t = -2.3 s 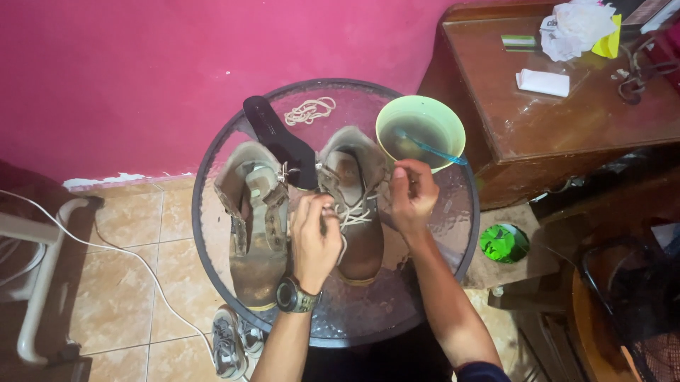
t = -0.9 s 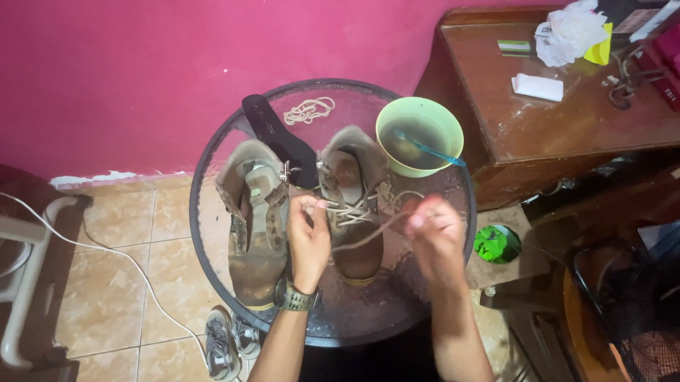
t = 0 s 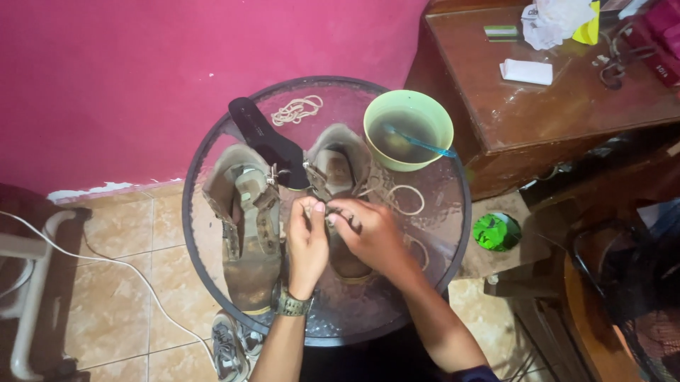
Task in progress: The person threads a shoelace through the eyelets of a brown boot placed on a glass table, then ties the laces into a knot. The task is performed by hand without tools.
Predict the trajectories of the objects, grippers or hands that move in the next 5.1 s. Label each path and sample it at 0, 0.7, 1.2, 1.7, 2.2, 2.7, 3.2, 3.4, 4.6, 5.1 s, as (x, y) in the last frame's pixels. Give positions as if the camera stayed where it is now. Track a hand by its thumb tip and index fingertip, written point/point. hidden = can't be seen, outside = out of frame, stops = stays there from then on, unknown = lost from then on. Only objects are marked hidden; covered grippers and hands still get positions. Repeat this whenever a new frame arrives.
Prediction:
beige shoelace: (391, 202) (349, 209) (340, 209) (341, 208) (349, 206) (343, 213) (349, 210) (345, 220) (346, 234) (342, 231)
left hand: (315, 205)/(319, 207) (319, 213)/(325, 207) (307, 205)/(312, 209) (296, 207)/(282, 196) (327, 214)/(325, 215) (292, 262)/(302, 263) (362, 298)/(356, 299) (309, 258)/(322, 263) (325, 215)/(324, 202) (323, 215)/(324, 205)
right hand: (333, 216)/(328, 208) (369, 203)/(369, 200) (366, 192)/(364, 185) (372, 200)/(374, 187) (384, 200)/(386, 186) (375, 189)/(373, 186) (332, 247)/(331, 250) (334, 291)/(335, 294) (342, 202)/(342, 204) (336, 204)/(331, 203)

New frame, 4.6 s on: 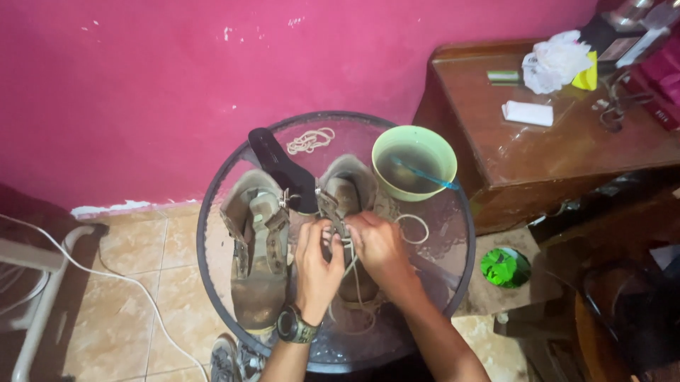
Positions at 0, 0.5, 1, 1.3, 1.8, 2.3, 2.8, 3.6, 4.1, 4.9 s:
beige shoelace: (352, 257) (348, 255) (348, 256) (346, 256) (343, 273) (346, 264) (349, 247) (327, 241) (325, 247) (337, 240)
left hand: (333, 238)/(332, 225) (331, 238)/(333, 228) (330, 236)/(333, 228) (330, 235)/(332, 230) (316, 247)/(315, 244) (330, 241)/(332, 228) (321, 235)/(326, 233) (211, 300)/(213, 295) unknown
right hand: (350, 226)/(349, 229) (344, 228)/(339, 227) (343, 230)/(336, 227) (340, 231)/(338, 221) (327, 242)/(324, 233) (331, 231)/(330, 229) (357, 277)/(357, 280) (364, 230)/(357, 214) (349, 250)/(342, 243) (333, 238)/(335, 237)

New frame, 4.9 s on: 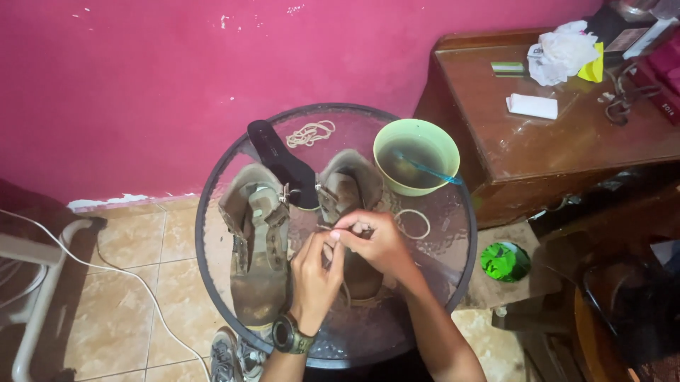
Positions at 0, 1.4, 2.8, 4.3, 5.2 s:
beige shoelace: (338, 236) (329, 234) (330, 227) stops
left hand: (338, 240)/(337, 244) (312, 221)/(313, 196) (320, 223)/(314, 206) (316, 221)/(321, 211) (319, 220)/(324, 206)
right hand: (333, 233)/(335, 232) (331, 227)/(334, 228) (330, 225)/(333, 225) (331, 224)/(332, 222) (332, 218)/(335, 221)

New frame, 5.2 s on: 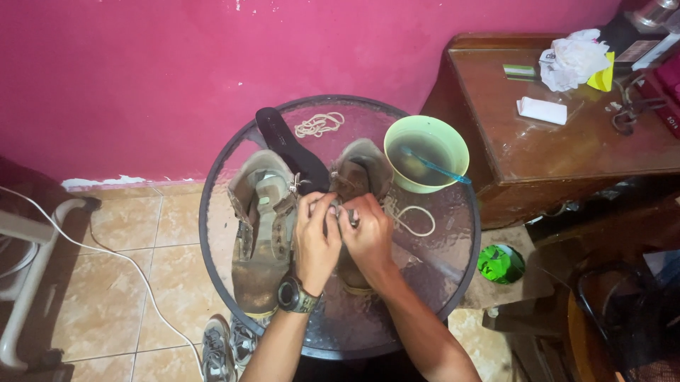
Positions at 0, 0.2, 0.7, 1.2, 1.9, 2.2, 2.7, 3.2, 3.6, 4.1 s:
right hand: (342, 209)/(345, 212) (344, 207)/(347, 210) (341, 206)/(342, 209) (341, 209)/(343, 208) (342, 206)/(352, 199) (341, 205)/(352, 201) (347, 205)/(349, 202) stops

